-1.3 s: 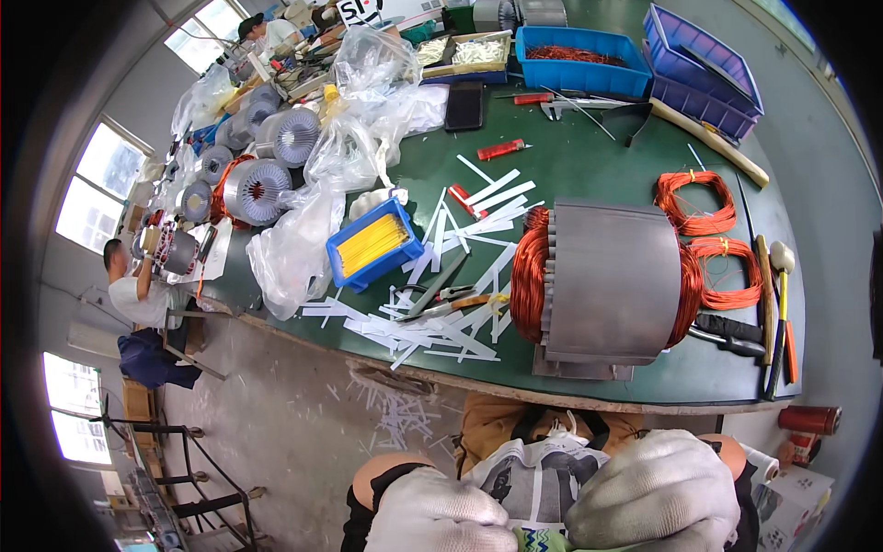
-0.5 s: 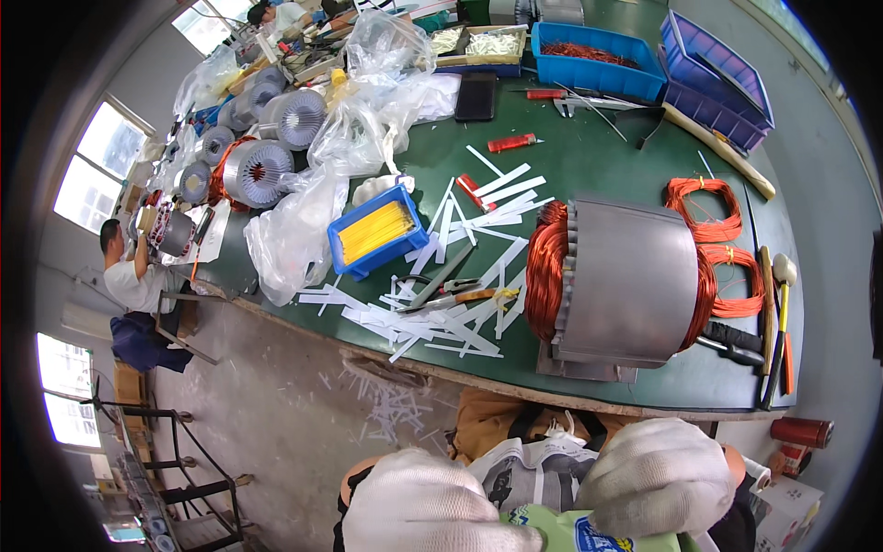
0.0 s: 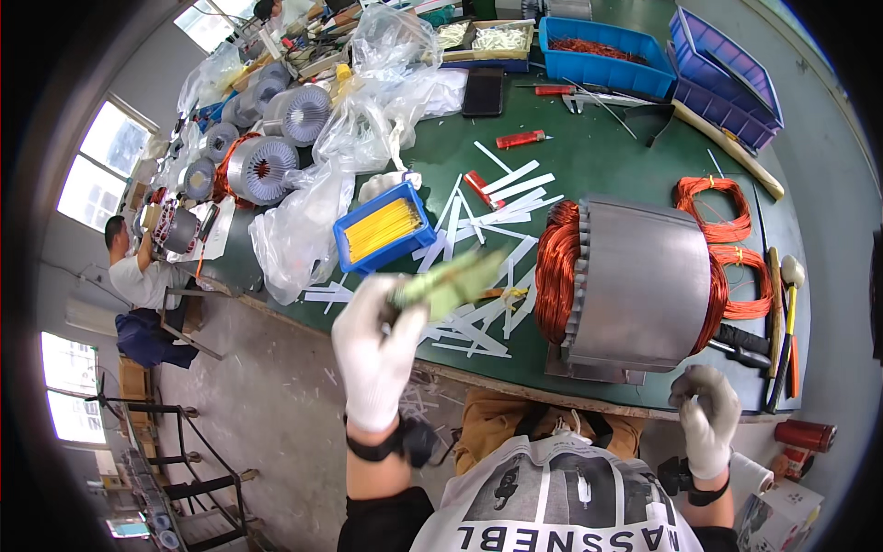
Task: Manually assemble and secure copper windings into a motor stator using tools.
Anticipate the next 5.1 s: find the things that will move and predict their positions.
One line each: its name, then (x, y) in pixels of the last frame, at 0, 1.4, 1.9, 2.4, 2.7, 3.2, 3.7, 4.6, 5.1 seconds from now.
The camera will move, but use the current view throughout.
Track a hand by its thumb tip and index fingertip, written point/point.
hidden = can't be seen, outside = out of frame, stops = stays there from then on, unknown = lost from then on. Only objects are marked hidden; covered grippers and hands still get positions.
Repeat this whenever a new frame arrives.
green snack packet: (450, 283) (502, 166) stops
motor stator with copper windings: (635, 286) (635, 286) (635, 286) (635, 286) (610, 279) (579, 278) (706, 291) (706, 291) (600, 277)
copper wire coil with yellow ties: (712, 208) (712, 208) (712, 208) (712, 208) (694, 208) (713, 189) (852, 280) (710, 369) (721, 370)
left hand: (422, 303)/(410, 292) (520, 399)/(517, 359) (378, 393)/(370, 378) (468, 338)/(465, 321) (473, 342)/(472, 327) (469, 350)/(473, 330) (700, 235)/(707, 211) (465, 253)/(474, 228) (514, 266)/(533, 242)
right hand: (678, 407)/(681, 377) (671, 396)/(676, 389) (753, 339)/(748, 324) (759, 230)/(758, 228) (722, 193)/(719, 183) (753, 178)/(750, 170) unknown

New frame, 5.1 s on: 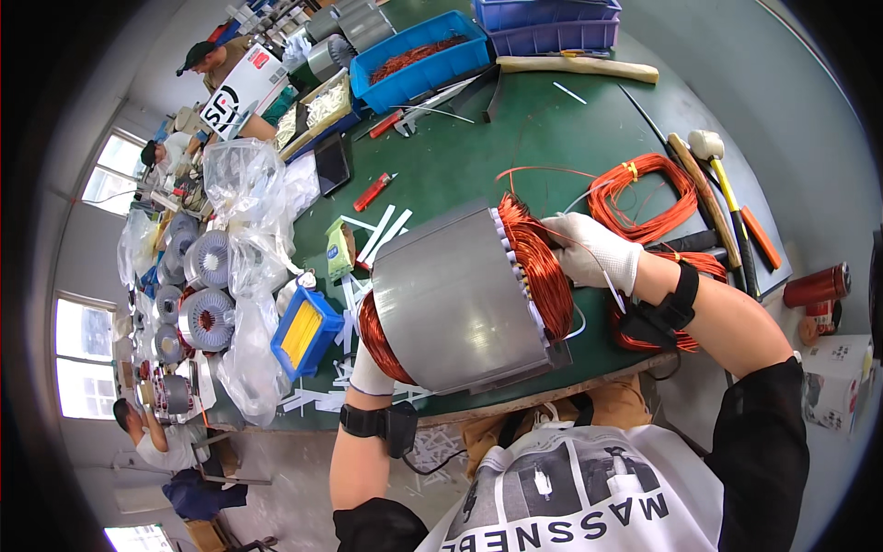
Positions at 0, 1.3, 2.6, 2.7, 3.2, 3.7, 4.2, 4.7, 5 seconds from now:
motor stator with copper windings: (462, 294) (455, 291) (455, 291) (455, 291) (455, 291) (432, 301) (428, 299) stops
left hand: (407, 312)/(415, 282) (497, 67)/(511, 61) (593, 337)/(597, 313) (599, 344)/(611, 308) (572, 391)/(583, 368) (362, 348)/(365, 329) (373, 336)/(375, 320) (388, 320)/(390, 303) (375, 318)/(377, 302)
right hand: (529, 259)/(528, 248) (667, 408)/(658, 409) (696, 326)/(682, 319) (691, 329)/(677, 320) (704, 351)/(695, 312) (536, 312)/(544, 312) (533, 297)/(536, 303) (526, 294)/(527, 296) (521, 286)/(526, 284)

